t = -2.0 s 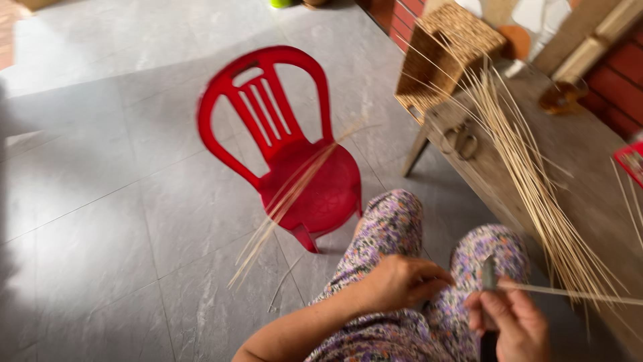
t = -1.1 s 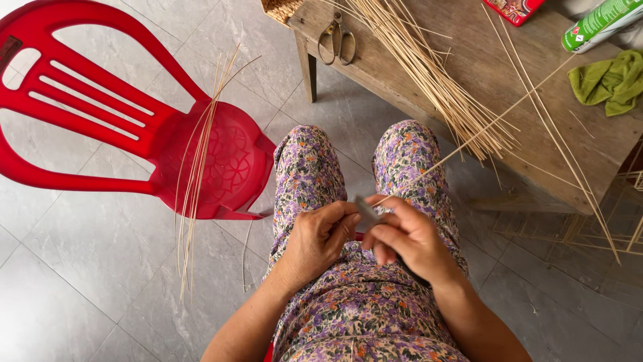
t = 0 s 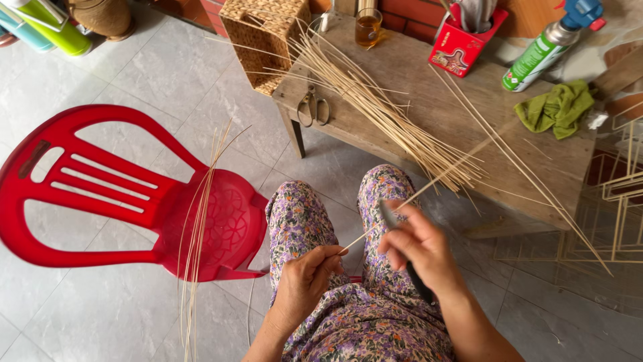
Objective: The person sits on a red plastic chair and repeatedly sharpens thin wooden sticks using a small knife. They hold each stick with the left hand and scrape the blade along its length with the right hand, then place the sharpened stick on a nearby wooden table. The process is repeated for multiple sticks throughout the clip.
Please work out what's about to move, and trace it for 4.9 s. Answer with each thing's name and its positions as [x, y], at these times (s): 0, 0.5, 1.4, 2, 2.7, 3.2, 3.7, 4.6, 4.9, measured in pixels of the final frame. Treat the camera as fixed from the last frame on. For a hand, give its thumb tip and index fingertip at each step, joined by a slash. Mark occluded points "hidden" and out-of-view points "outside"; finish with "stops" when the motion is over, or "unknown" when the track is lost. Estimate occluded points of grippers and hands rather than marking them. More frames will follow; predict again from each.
small knife with dark handle: [405, 251] [370, 271] [385, 256] [387, 260] [369, 268] [372, 279] [375, 255] [366, 265] [391, 250]
thin wooden stick: [430, 184] [510, 145] [435, 175] [453, 165] [516, 154] [472, 147] [478, 141] [459, 156] [481, 151]
left hand: [336, 259]/[341, 250] [336, 260]/[336, 255] [337, 262]/[342, 248] [336, 261]/[340, 246] [335, 262]/[342, 267] [333, 262]/[340, 265] [329, 263]/[335, 266] [330, 262]/[335, 267] [330, 259]/[335, 261]
right hand: [392, 233]/[384, 207] [355, 265]/[342, 241] [373, 246]/[361, 234] [372, 246]/[362, 223] [355, 264]/[342, 251] [359, 266]/[344, 250] [366, 246]/[359, 244] [350, 256]/[341, 249] [377, 234]/[371, 230]

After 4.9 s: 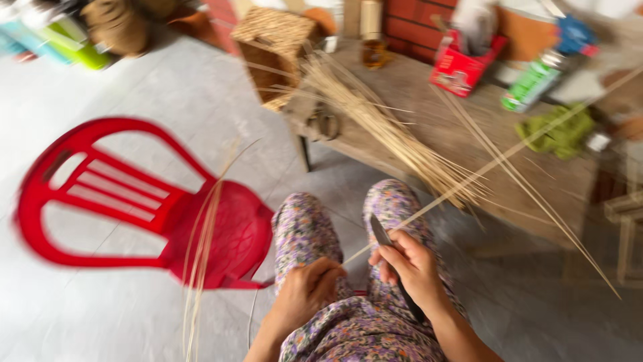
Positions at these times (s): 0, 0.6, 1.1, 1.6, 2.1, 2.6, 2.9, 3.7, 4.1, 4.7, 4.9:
small knife with dark handle: [396, 266] [404, 246] [426, 222] [411, 234] [397, 246] [445, 217] [444, 217] [441, 216] [453, 210] [442, 222] [479, 197]
thin wooden stick: [482, 171] [408, 216] [405, 215] [408, 211] [362, 251] [357, 247] [326, 258] [353, 247] [334, 249] [356, 249] [349, 247]
left hand: [336, 272]/[341, 275] [335, 277]/[334, 259] [327, 269]/[333, 270] [343, 265]/[348, 262] [350, 266]/[354, 260] [339, 264]/[344, 263] [327, 262]/[332, 261] [334, 264]/[340, 261] [332, 257]/[338, 255] [336, 265]/[340, 262] [329, 264]/[334, 262]
right hand: [382, 250]/[376, 246] [398, 235]/[392, 228] [422, 214]/[415, 205] [408, 226]/[399, 218] [392, 239]/[384, 233] [441, 209]/[437, 203] [449, 200]/[446, 190] [439, 209]/[434, 198] [434, 223]/[426, 205] [439, 216]/[431, 201] [465, 194]/[461, 180]

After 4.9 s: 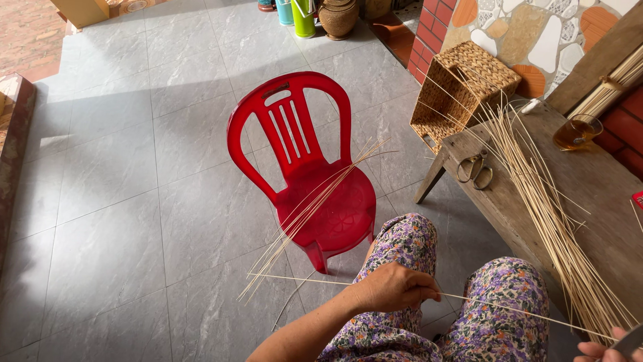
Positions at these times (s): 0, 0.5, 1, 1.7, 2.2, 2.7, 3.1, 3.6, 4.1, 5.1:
small knife with dark handle: [623, 349] [479, 340] outside [501, 359] outside [497, 353] [496, 339] outside [498, 360] [472, 353]
thin wooden stick: [442, 294] [462, 314] [430, 287] [497, 314] [462, 298] [485, 309] [484, 309] [537, 324] outside [422, 206]
left hand: [436, 296]/[438, 298] [459, 319]/[460, 316] [434, 291]/[437, 292] [447, 306]/[450, 306] [432, 293]/[433, 293] [454, 307]/[454, 304] [453, 311]/[453, 306] [452, 310]/[455, 308] [456, 317]/[456, 316] [426, 241]/[430, 240]
right hand: [607, 333]/[608, 316] [478, 334]/[471, 315] outside/[625, 347] [496, 329]/[491, 307] [581, 343]/[579, 322] [495, 329]/[486, 314] [495, 329]/[489, 309] [540, 349]/[549, 319] [489, 334]/[483, 320] [467, 328]/[453, 311]

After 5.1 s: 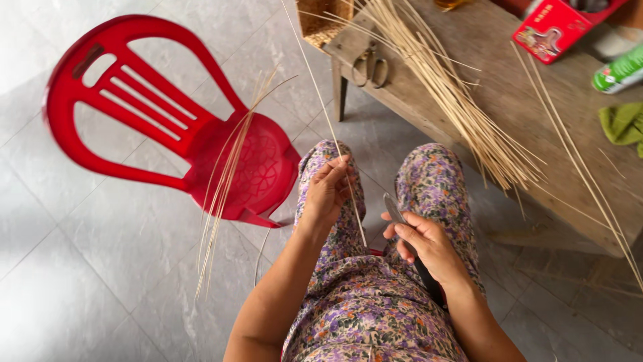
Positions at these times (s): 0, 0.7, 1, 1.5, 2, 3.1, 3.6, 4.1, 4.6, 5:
small knife with dark handle: [412, 247] [480, 243] [639, 262] outside [529, 126] [488, 95] [482, 86] [499, 78] [466, 79] [502, 65]
thin wooden stick: [330, 126] [431, 187] [581, 148] [585, 165] stops
left hand: [342, 163]/[346, 159] [410, 207]/[414, 193] [385, 196]/[390, 191] stops
right hand: [401, 229]/[387, 218] [456, 223]/[452, 213] [615, 236]/[615, 226] outside [513, 120]/[514, 114] [473, 99]/[473, 101] [470, 76]/[464, 80] [488, 71]/[488, 72] [453, 73]/[456, 75] [481, 69]/[483, 70]

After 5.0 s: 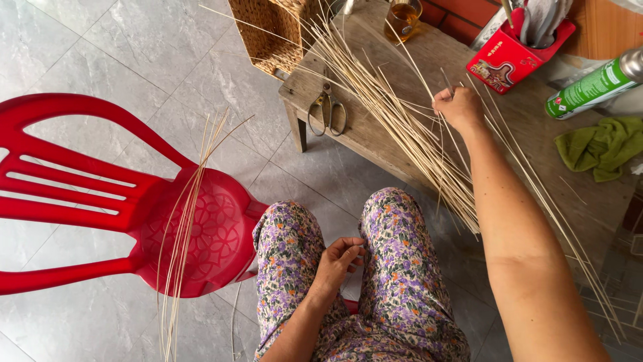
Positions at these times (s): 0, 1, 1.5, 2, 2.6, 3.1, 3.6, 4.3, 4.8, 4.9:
small knife with dark handle: [454, 99] [502, 86] [595, 40] [527, 154] [446, 289] [407, 320] [401, 304] [468, 295] [448, 286] [444, 284]
thin wooden stick: [440, 126] [470, 111] [505, 97] [505, 135] [505, 198] [372, 221] [427, 250] [387, 299] [321, 299] [326, 302]
thin curved wooden stick: [447, 129] [464, 133] [465, 170] stops
left hand: [355, 248]/[362, 244] [356, 247]/[362, 242] [353, 246]/[360, 240] [341, 242]/[347, 235] [402, 294]/[401, 271] [326, 277]/[336, 266] [333, 318]/[343, 310] [340, 330]/[346, 327] [303, 320]/[309, 311] [321, 315]/[326, 305]
right hand: [435, 103]/[437, 103] [478, 77]/[479, 75] [564, 41]/[565, 38] unknown

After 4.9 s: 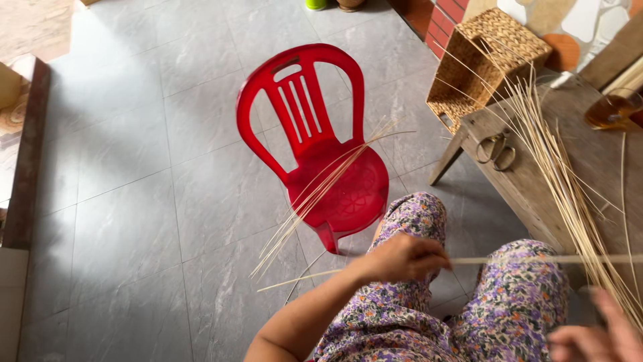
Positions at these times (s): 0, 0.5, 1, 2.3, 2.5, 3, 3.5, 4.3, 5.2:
small knife with dark handle: [570, 332] [548, 319] outside outside outside [500, 321] [492, 313] [482, 312] [592, 359]
thin wooden stick: [452, 261] [470, 289] [454, 289] [485, 300] [470, 293] [525, 290] [566, 289] [578, 310] [570, 299]
left hand: [444, 267]/[447, 267] [459, 291]/[465, 292] [442, 287]/[443, 289] [422, 283]/[428, 288] [415, 277]/[421, 281] [448, 286]/[453, 288] [441, 281]/[446, 285] [432, 278]/[437, 280] [436, 279]/[437, 285]
right hand: [577, 328]/[586, 302] [547, 303]/[539, 293] outside outside/[640, 339] outside [499, 313]/[494, 287] [492, 302]/[485, 291] [486, 305]/[478, 282] [597, 323]/[593, 300]

